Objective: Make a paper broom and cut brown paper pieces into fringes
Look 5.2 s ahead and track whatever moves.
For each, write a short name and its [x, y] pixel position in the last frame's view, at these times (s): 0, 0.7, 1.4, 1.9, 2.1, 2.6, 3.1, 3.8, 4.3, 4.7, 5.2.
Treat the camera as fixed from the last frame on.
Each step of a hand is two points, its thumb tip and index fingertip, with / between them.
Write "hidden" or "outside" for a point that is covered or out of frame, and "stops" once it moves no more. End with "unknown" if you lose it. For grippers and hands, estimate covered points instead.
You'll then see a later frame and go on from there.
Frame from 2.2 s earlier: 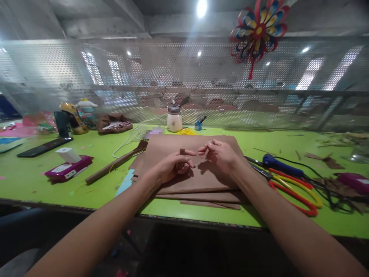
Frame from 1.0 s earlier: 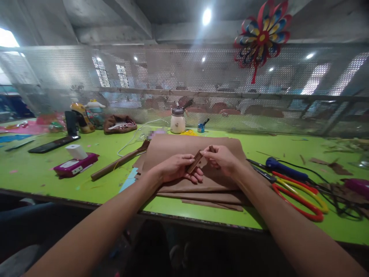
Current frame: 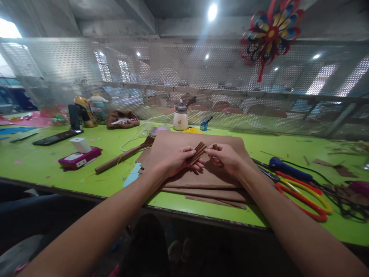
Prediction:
pleated brown paper piece: [197, 153] [198, 152] [198, 154] [201, 170] [204, 165] [202, 153] [198, 147] [198, 147] [199, 148] [198, 147] [200, 144]
narrow folded brown paper piece: [216, 147] [214, 147] [213, 147] [215, 147] [216, 146] [217, 146] [220, 144] [219, 144] [220, 144] [219, 144] [222, 142]
left hand: [196, 152]/[202, 155] [196, 151]/[202, 154] [198, 153]/[195, 154] [200, 158]/[202, 155] [199, 157]/[198, 156] [194, 151]/[191, 150] [192, 149]/[186, 149] [192, 150]/[187, 150] [193, 152]/[188, 150] [192, 151]/[188, 150] [190, 148]/[189, 146]
right hand: [206, 150]/[212, 154] [205, 152]/[209, 154] [206, 152]/[209, 153] [205, 158]/[208, 160] [204, 155]/[206, 159] [210, 152]/[212, 154] [212, 143]/[213, 152] [209, 148]/[213, 152] [210, 146]/[213, 151] [210, 143]/[212, 151] [211, 143]/[214, 150]

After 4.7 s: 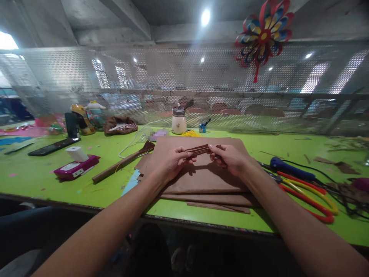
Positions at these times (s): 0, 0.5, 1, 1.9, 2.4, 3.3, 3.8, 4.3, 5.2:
narrow folded brown paper piece: [219, 147] [221, 145] [219, 148] [214, 152] [215, 152] [212, 153] [214, 151] [214, 152] [241, 133]
left hand: [192, 155]/[188, 154] [190, 152]/[189, 151] [194, 152]/[200, 158] [197, 155]/[201, 159] [188, 149]/[195, 156] [201, 160]/[204, 157] [197, 155]/[202, 153] [192, 150]/[199, 151] [193, 154]/[198, 154]
right hand: [210, 147]/[213, 154] [210, 146]/[214, 153] [199, 164]/[200, 165] [200, 154]/[205, 160] [205, 155]/[210, 158] [200, 158]/[205, 162] [201, 157]/[207, 161] [201, 157]/[208, 162] [228, 141]/[226, 143]

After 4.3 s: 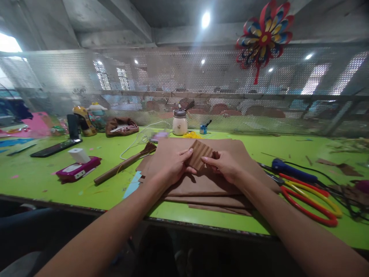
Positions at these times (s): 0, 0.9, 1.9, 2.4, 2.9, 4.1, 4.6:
pleated brown paper piece: [199, 155] [195, 156] [206, 161] [200, 159] [193, 152] [186, 144] [187, 146]
narrow folded brown paper piece: [216, 155] [244, 136] [178, 143] [144, 146] stops
scissors with red and yellow handles: [287, 185] [287, 185] [287, 185] [288, 189] hidden [202, 173] [203, 172]
left hand: [194, 151]/[200, 153] [194, 155]/[199, 155] [200, 161]/[207, 159] [197, 157]/[201, 161] [189, 151]/[191, 152] [181, 146]/[186, 144] [181, 145]/[185, 144]
right hand: [202, 159]/[210, 163] [229, 142]/[228, 145] unknown

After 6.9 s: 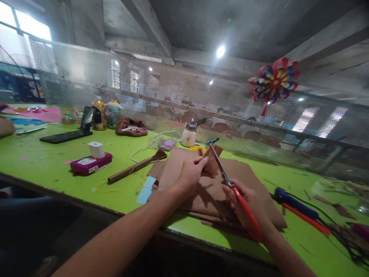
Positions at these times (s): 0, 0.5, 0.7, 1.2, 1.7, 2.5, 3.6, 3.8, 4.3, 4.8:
pleated brown paper piece: [212, 161] [214, 161] [217, 163] [219, 165] [218, 166] [212, 167] [218, 181] [220, 182] [221, 182] [220, 171]
scissors with red and yellow handles: [234, 189] [235, 190] [237, 190] [239, 195] [237, 193] [241, 177] [260, 182] stops
left hand: [211, 159]/[214, 164] [213, 161]/[216, 168] [215, 163]/[217, 169] [217, 164]/[218, 174] [217, 164]/[218, 174] [214, 165]/[216, 169] [221, 179]/[217, 182] [226, 179]/[222, 182] [219, 173]/[215, 177] [218, 172]/[216, 177]
right hand: [223, 189]/[222, 184] [227, 191]/[224, 186] [229, 192]/[226, 186] [229, 193]/[226, 187] [226, 193]/[224, 185] [236, 178]/[238, 172] [293, 234]/[286, 228] [238, 192]/[235, 192] [224, 174]/[224, 178] [224, 176]/[217, 180]

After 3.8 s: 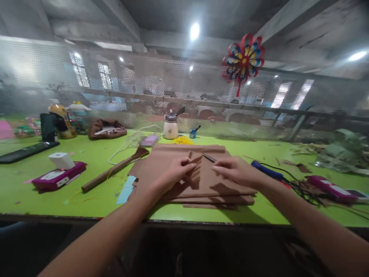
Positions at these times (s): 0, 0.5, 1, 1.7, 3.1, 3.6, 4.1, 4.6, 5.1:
pleated brown paper piece: [195, 169] [196, 169] [195, 159] [199, 160] [202, 166] [199, 171] [201, 170] [200, 174] [197, 176]
left hand: [199, 166]/[197, 169] [194, 161]/[191, 166] [193, 160]/[193, 166] [195, 162]/[193, 167] [198, 166]/[194, 164] [193, 167]/[194, 157] [190, 158]/[190, 149] [185, 154]/[186, 156] [191, 160]/[191, 157]
right hand: [209, 175]/[209, 176] [199, 161]/[200, 165] [197, 164]/[193, 168] [200, 164]/[200, 169] [206, 158]/[206, 160] [206, 163]/[207, 164] [209, 163]/[209, 163] [208, 166]/[207, 166] [206, 169]/[205, 168]

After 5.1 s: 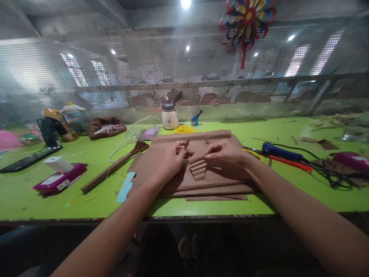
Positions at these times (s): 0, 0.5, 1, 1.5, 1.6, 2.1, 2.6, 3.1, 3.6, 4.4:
pleated brown paper piece: [198, 168] [196, 160] [199, 160] [198, 165] stops
narrow folded brown paper piece: [186, 147] [187, 151] [194, 160] [195, 172] [195, 171] [192, 166] [190, 164] [191, 163] [189, 161] [189, 160]
left hand: [189, 151]/[189, 147] [191, 156]/[193, 155] [192, 162]/[193, 163] [194, 172]/[193, 176] [194, 172]/[193, 175] [194, 169]/[193, 173] [189, 169]/[190, 174] [190, 169]/[189, 172] stops
right hand: [207, 159]/[206, 158] [204, 154]/[202, 154] [207, 157]/[208, 163] [210, 171]/[209, 176] [209, 171]/[208, 175] [206, 170]/[206, 175] [207, 170]/[205, 173] stops

